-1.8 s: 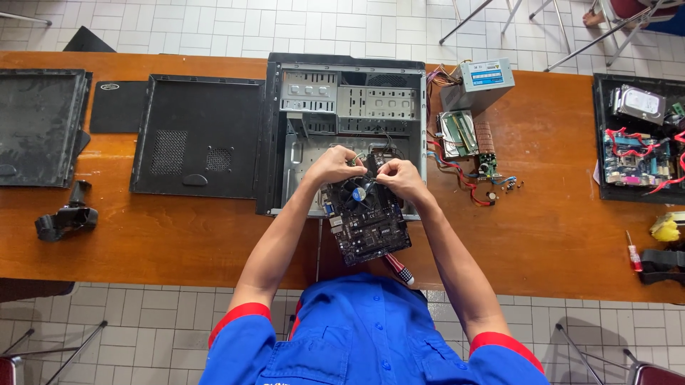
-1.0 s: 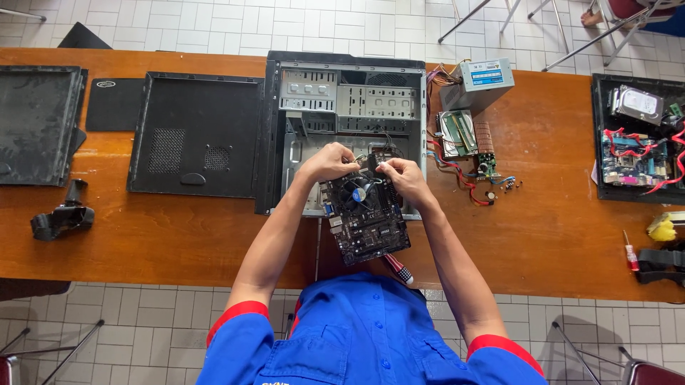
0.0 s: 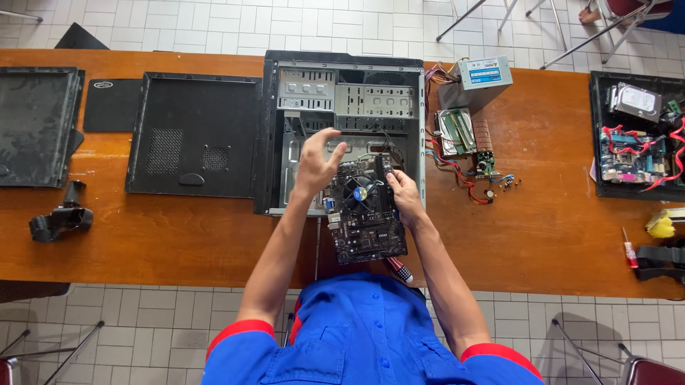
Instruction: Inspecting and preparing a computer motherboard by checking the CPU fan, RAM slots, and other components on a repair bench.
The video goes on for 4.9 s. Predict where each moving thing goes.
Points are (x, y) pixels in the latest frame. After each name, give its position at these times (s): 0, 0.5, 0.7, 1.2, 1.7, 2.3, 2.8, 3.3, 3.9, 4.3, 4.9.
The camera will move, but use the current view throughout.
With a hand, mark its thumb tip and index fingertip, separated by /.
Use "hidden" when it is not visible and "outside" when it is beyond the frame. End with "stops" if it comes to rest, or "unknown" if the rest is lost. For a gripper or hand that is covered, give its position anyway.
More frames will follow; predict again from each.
black motherboard with CPU fan: (364, 210) (369, 199) (371, 201) (374, 207) (378, 236) (377, 238) (369, 209) (365, 198) stops
left hand: (345, 145)/(339, 132) (358, 199)/(331, 169) (360, 202)/(333, 172) (368, 206)/(337, 176) (368, 223)/(350, 201) (363, 227)/(347, 204) (362, 195)/(347, 185) (355, 182)/(342, 175) stops
right hand: (388, 173)/(381, 173) (414, 172)/(406, 170) (375, 195)/(401, 168) (374, 196)/(403, 175) (392, 220)/(408, 209) (395, 214)/(404, 204) (383, 182)/(393, 181) (380, 172)/(391, 175) (385, 177)/(394, 179) stops

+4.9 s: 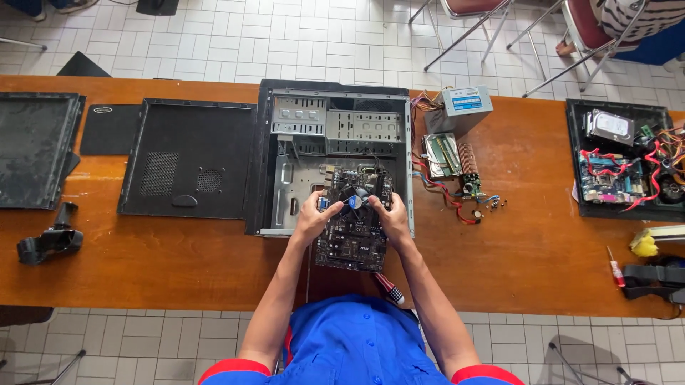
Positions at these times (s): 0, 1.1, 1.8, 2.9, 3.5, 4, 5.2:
black motherboard with CPU fan: (354, 217) (356, 217) (355, 218) (357, 218) (355, 218) (352, 217) (335, 217)
green RAM stick: (449, 154) (449, 154) (449, 154) (451, 153) (461, 154) (456, 167) (372, 161)
left hand: (341, 203)/(329, 197) (335, 201)/(327, 195) (340, 206)/(326, 197) (340, 204)/(328, 197) (339, 206)/(325, 199) (337, 206)/(325, 196) (309, 211)/(303, 192)
right hand: (375, 198)/(383, 201) (385, 196)/(385, 196) (385, 198)/(389, 193) (456, 163)/(462, 163) (461, 168)/(467, 167) (440, 186)/(442, 173) (349, 168)/(355, 174)

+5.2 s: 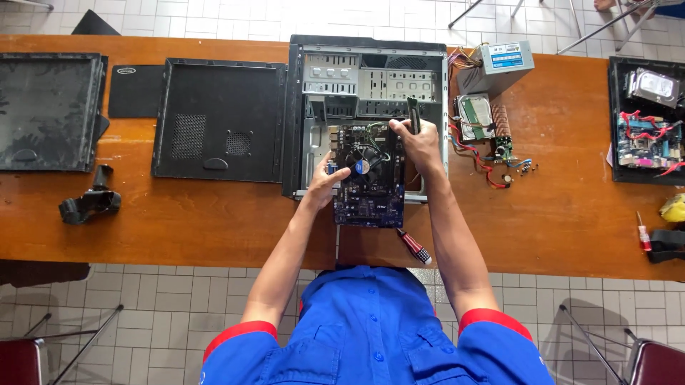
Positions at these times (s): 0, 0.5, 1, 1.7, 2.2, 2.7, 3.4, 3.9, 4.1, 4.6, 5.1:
black motherboard with CPU fan: (369, 175) (367, 161) (369, 163) (367, 165) stops
green RAM stick: (413, 117) (411, 165) (413, 165) (419, 156) (433, 158) (400, 145) (394, 146) (393, 145) stops
left hand: (341, 171)/(334, 152) (336, 156)/(331, 144) stops
right hand: (389, 124)/(394, 130) (388, 171)/(395, 175) (393, 174)/(395, 169) (421, 152)/(417, 151) (443, 151)/(438, 158) (401, 136)/(401, 143) (390, 139)/(392, 143) (390, 139)/(391, 143) (390, 137)/(391, 142) (390, 137)/(390, 146) (391, 137)/(408, 129)

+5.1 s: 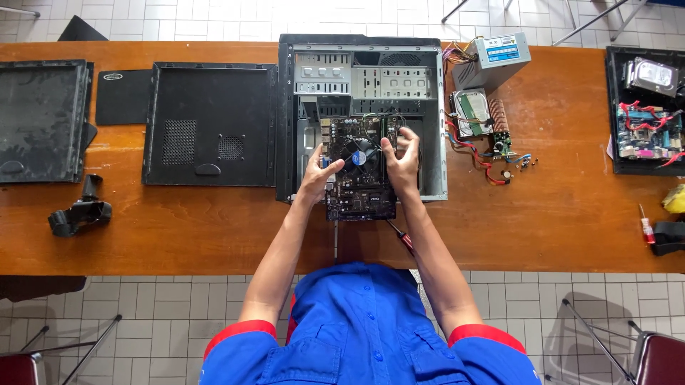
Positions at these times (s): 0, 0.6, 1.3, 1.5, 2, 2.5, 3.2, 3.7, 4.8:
right hand: (385, 139)/(403, 130) (387, 155)/(385, 144) (389, 169)/(392, 147) (384, 168)/(389, 146) (398, 136)/(393, 129) (389, 126)/(390, 120) (379, 122)/(380, 116) (391, 131)/(389, 131) (392, 144)/(388, 140)

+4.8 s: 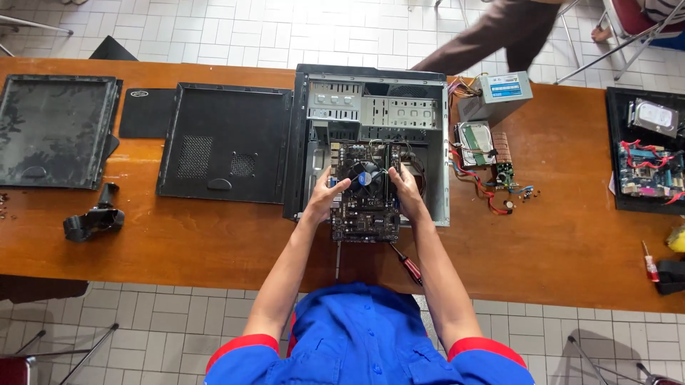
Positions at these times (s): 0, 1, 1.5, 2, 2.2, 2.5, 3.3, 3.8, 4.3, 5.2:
black motherboard with CPU fan: (365, 191) (392, 196) (398, 200) (398, 202) (397, 203) (396, 201) (397, 201) (396, 200) (395, 201) (409, 196)
green RAM stick: (387, 171) (387, 171) (387, 171) (387, 171) (387, 171) (387, 171) (387, 171) (387, 171) (387, 171) (427, 166)
left hand: (341, 181)/(336, 168) (365, 189)/(357, 176) (375, 195)/(366, 179) (372, 191)/(369, 183) (372, 191)/(368, 183) (373, 188)/(365, 178) (372, 190)/(369, 181) (374, 189)/(368, 178) (372, 190)/(369, 180) (392, 199)/(373, 175)
right hand: (399, 170)/(394, 166) (419, 181)/(420, 181) (422, 192)/(427, 188) (423, 194)/(427, 189) (423, 195)/(428, 189) (427, 192)/(427, 188) (424, 195)/(428, 188) (423, 196)/(427, 190) (424, 196)/(425, 185) (424, 190)/(433, 173)

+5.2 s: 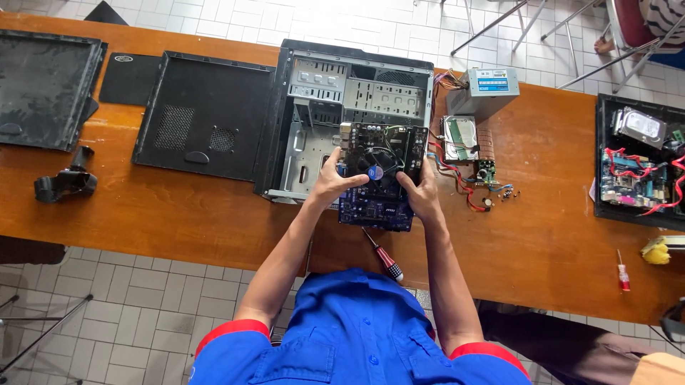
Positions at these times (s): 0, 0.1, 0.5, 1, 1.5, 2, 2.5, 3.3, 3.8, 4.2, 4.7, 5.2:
black motherboard with CPU fan: (379, 176) (378, 176) (381, 178) (379, 186) (371, 186) (385, 198) (380, 187) (369, 175) (370, 177) (372, 178) (368, 178) (368, 184)
green RAM stick: (408, 153) (408, 152) (407, 154) (382, 163) (368, 162) (404, 190) (400, 165) (387, 154) (390, 156) (392, 158) (391, 159) (391, 166)
left hand: (362, 179)/(347, 154) (364, 178)/(346, 149) (368, 175)/(351, 151) (354, 178)/(358, 161) (342, 170)/(352, 161) (367, 196)/(356, 162) (371, 179)/(354, 162) (344, 165)/(332, 160) (341, 164)/(335, 159) (340, 164)/(336, 155) (342, 170)/(334, 155) (347, 170)/(330, 153)
right hand: (393, 170)/(404, 154) (391, 172)/(402, 154) (388, 173)/(405, 156) (406, 192)/(395, 170) (424, 191)/(409, 176) (404, 174)/(412, 157) (419, 168)/(432, 142) (393, 188)/(413, 159) (397, 190)/(398, 182) (401, 191)/(400, 184) (402, 192)/(401, 183) (439, 187)/(435, 182)

